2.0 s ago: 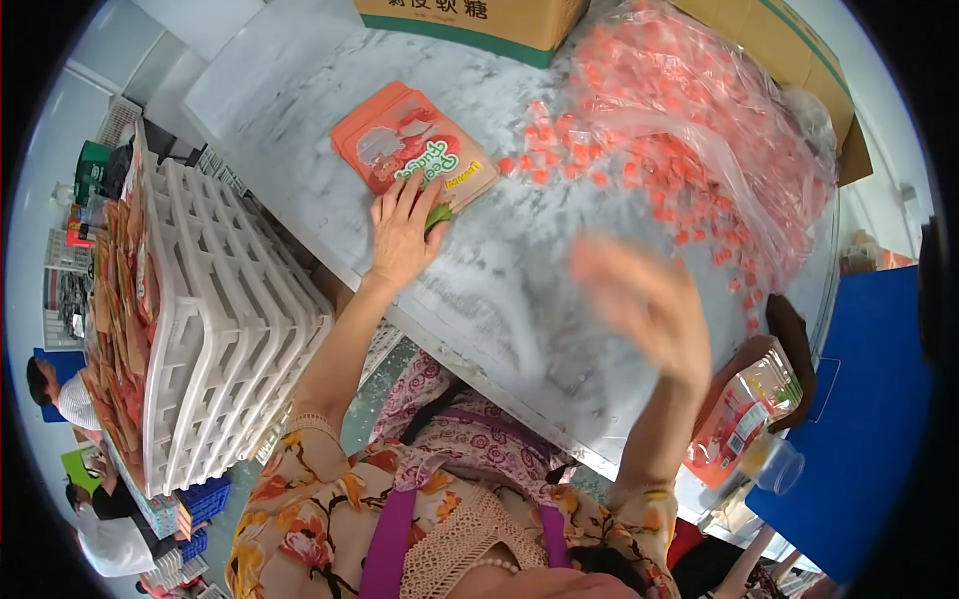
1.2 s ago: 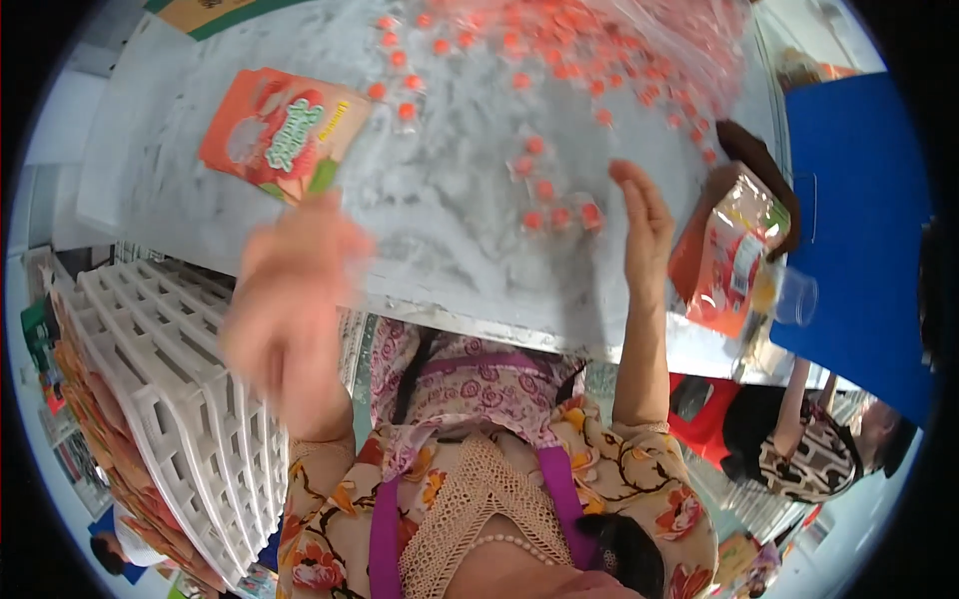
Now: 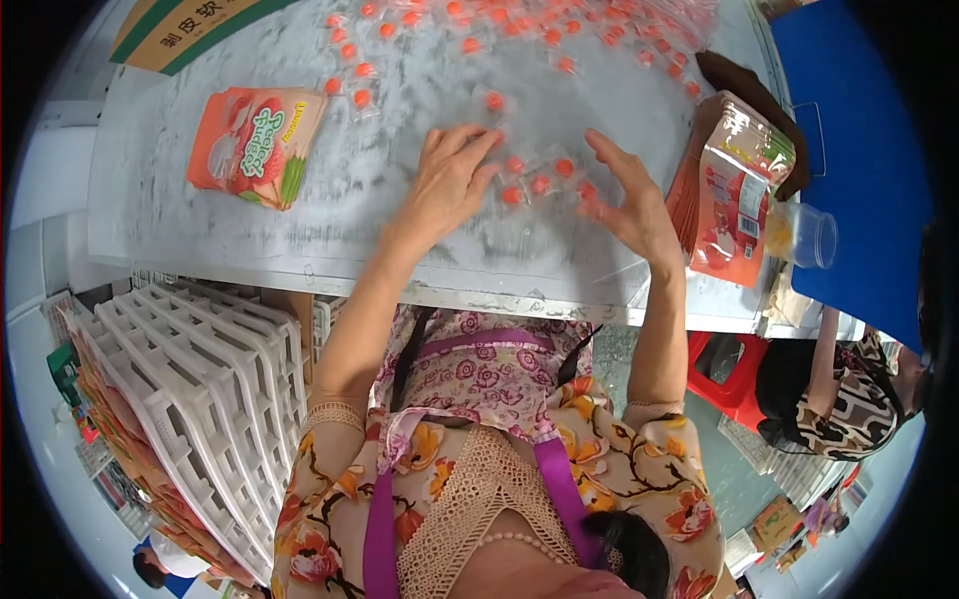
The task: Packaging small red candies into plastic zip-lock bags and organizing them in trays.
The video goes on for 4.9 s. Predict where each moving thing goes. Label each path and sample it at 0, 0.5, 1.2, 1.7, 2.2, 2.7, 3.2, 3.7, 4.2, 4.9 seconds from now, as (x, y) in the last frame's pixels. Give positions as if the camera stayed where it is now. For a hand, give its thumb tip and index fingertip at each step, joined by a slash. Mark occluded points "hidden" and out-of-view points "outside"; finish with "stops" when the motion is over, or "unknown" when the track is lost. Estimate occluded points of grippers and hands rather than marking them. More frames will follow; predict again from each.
handful of wrapped red candies: (536, 180) (566, 221) (551, 221) stops
left hand: (490, 172)/(496, 134) (543, 245)/(555, 191) (348, 96)/(348, 62) (353, 89)/(378, 64) (451, 168)/(451, 136) (511, 43)/(532, 16) (430, 58)/(445, 29) (468, 36)/(486, 10) (423, 18)/outside (440, 11)/outside
right hand: (582, 197)/(595, 134) (597, 250)/(585, 189) (565, 158)/(550, 115) (506, 60)/(475, 40) (523, 144)/(486, 124) (570, 57)/(552, 28) (557, 78)/(532, 57) (568, 96)/(550, 70) (825, 552)/(833, 550) unknown

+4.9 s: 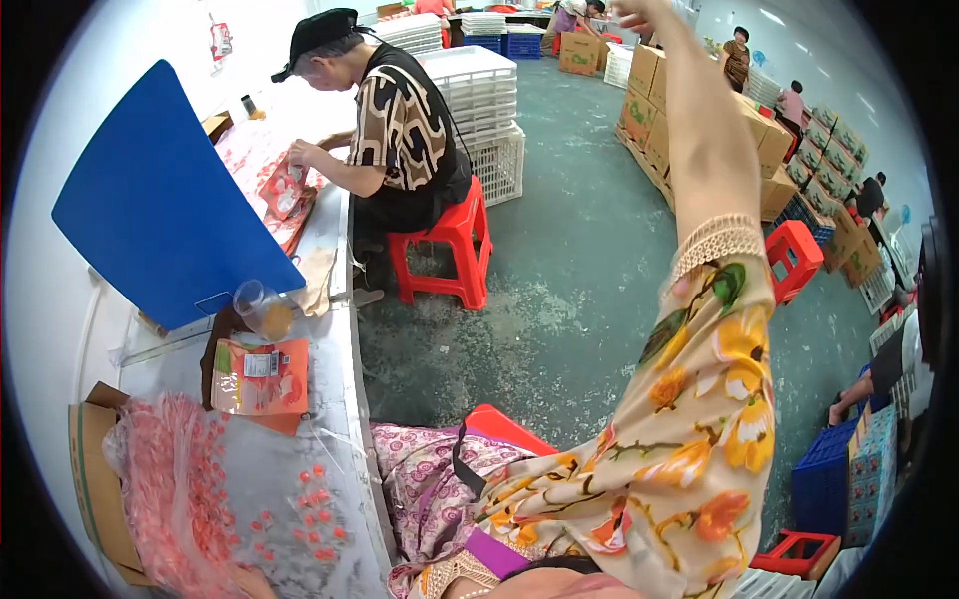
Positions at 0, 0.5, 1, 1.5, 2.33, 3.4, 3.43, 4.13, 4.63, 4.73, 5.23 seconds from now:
left hand: (248, 574)/(231, 567) (247, 580)/(226, 572) (259, 596)/(254, 593) (293, 579)/(275, 577) (276, 527)/(258, 522) (277, 538)/(263, 535) (277, 537)/(263, 535) (273, 536)/(261, 535) (284, 550)/(274, 551) (290, 558)/(281, 559) (337, 556)/(308, 559)
right hand: outside/(601, 4) outside (405, 70)/(382, 72) (326, 434)/(303, 430) (342, 497)/(291, 489) (320, 437)/(319, 439) (328, 450)/(325, 451) (334, 497)/(314, 501) (343, 481)/(314, 486) (345, 477)/(304, 469) (348, 476)/(306, 455)

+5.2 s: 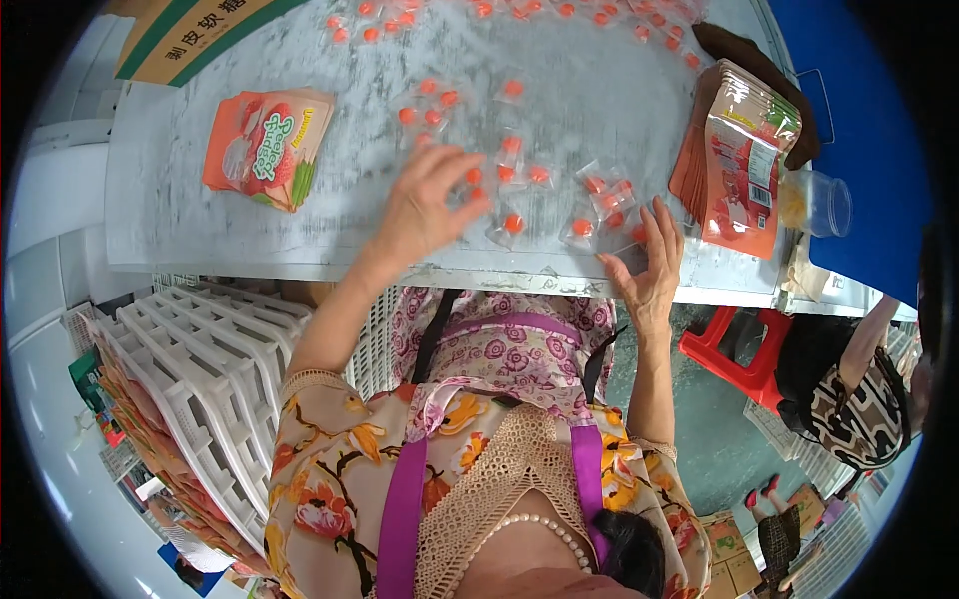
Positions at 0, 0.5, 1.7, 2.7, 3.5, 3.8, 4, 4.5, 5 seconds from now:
handful of wrapped red candies: (551, 195) (551, 198) (522, 190) (508, 153) (496, 157) (498, 156) (492, 162) (492, 169) (514, 154)
left hand: (480, 201)/(477, 154) (482, 226)/(478, 159) (507, 208)/(523, 141) (503, 98)/(511, 94) (453, 116)/(444, 93) (455, 206)/(454, 187) (457, 153)/(453, 131) (371, 152)/(361, 125) (313, 177)/(298, 152)
right hand: (599, 258)/(644, 209) (594, 271)/(645, 208) (522, 243)/(548, 148) (491, 181)/(520, 96) (484, 167)/(479, 132) (490, 174)/(486, 139) (489, 181)/(482, 148) (487, 178)/(476, 155) (498, 160)/(494, 129)

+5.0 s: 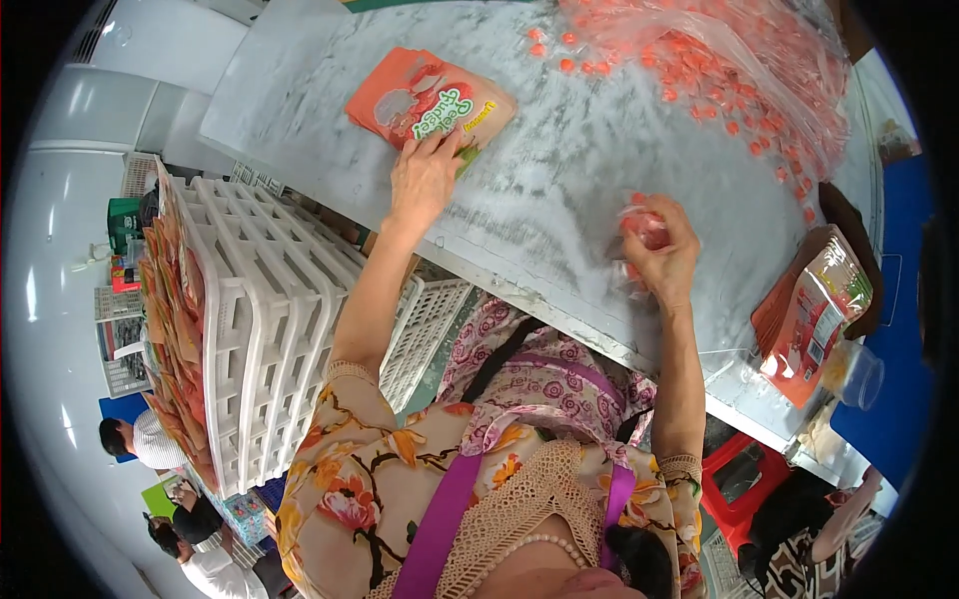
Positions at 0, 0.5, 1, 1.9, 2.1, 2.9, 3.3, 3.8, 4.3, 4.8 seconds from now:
red printed zip-lock pouch: (437, 109) (458, 110) (480, 121) (481, 118) (481, 116) (469, 133) (460, 127) (503, 140) (542, 174) (539, 177)
red printed zip-lock pouch: hidden hidden hidden hidden hidden hidden hidden (428, 121) (472, 137) (472, 137)
handful of wrapped red candies: (643, 232) (655, 227) (645, 224) (657, 208) (617, 192) (551, 163) (544, 166) (585, 208) (598, 229) (602, 215)
left hand: (461, 162)/(459, 133) (483, 150)/(468, 162) (514, 151)/(501, 169) (524, 172)/(522, 156) (517, 176)/(529, 152) (520, 154)/(529, 147) (527, 154)/(533, 141) (573, 190)/(584, 180) (592, 210)/(598, 202) (590, 197)/(601, 192)
right hand: (632, 232)/(642, 204) (639, 228)/(649, 207) (631, 228)/(641, 207) (638, 212)/(649, 192) (597, 196)/(607, 174) (535, 171)/(540, 154) (538, 167)/(539, 150) (592, 178)/(579, 171) (593, 209)/(586, 199) (597, 213)/(597, 194)

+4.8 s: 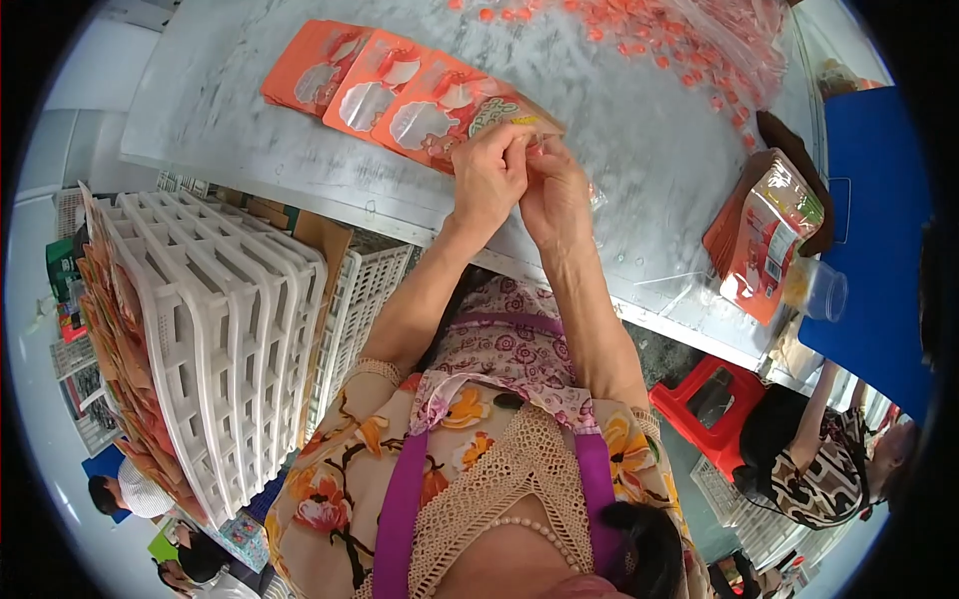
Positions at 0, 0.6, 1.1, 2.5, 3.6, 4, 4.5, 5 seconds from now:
red printed zip-lock pouch: (468, 120) (484, 117) (482, 133) (604, 146) (599, 140) (583, 142) (565, 175) (556, 195)
handful of wrapped red candies: (536, 153) (544, 150) hidden (598, 144) (599, 113) hidden hidden hidden
left hand: (522, 136)/(534, 130) (526, 132)/(533, 124) (526, 133)/(533, 122) (578, 112)/(590, 98) (549, 81)/(555, 65) (518, 111)/(522, 97) (541, 153)/(549, 136) (558, 173)/(565, 160)
right hand: (531, 152)/(529, 133) (546, 159)/(536, 120) (549, 170)/(545, 145) (737, 139)/(720, 138) (652, 184)/(654, 173) (669, 165)/(668, 168) (622, 163)/(641, 132) (585, 184)/(615, 171)

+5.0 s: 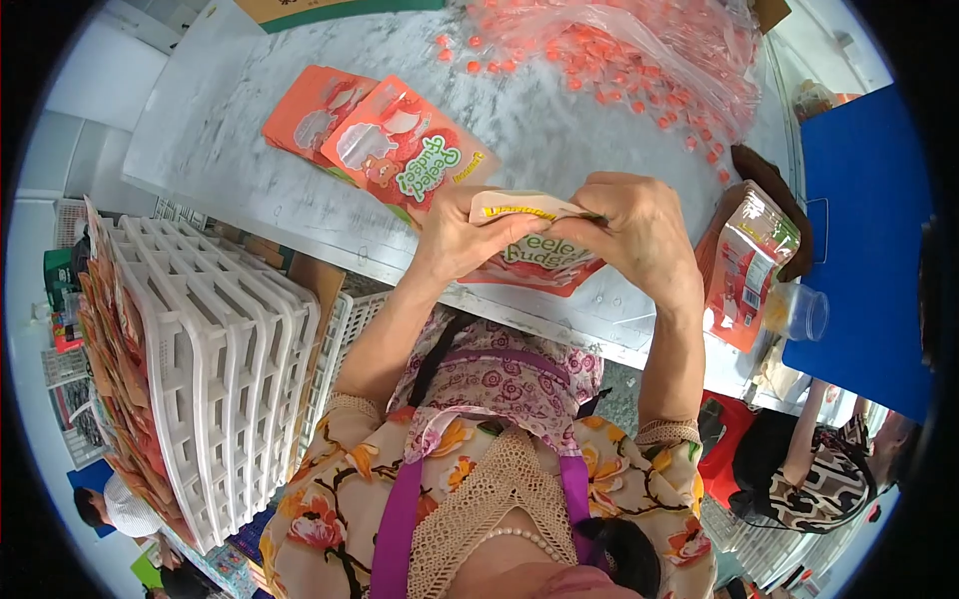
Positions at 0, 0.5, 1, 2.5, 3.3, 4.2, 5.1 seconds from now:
red printed zip-lock pouch: (532, 243) (525, 242) (532, 247) (527, 248) (506, 237) (192, 455) hidden
left hand: (534, 222)/(541, 210) (528, 221)/(529, 208) (525, 234)/(525, 220) (515, 227)/(510, 219) (489, 202)/(480, 189) (158, 492)/(144, 481) (159, 376)/(151, 367)
right hand: (558, 232)/(586, 218) (552, 234)/(584, 219) (557, 242)/(581, 225) (542, 238)/(562, 233) (546, 231)/(569, 207) (234, 395)/(204, 362) (572, 184)/(564, 168)

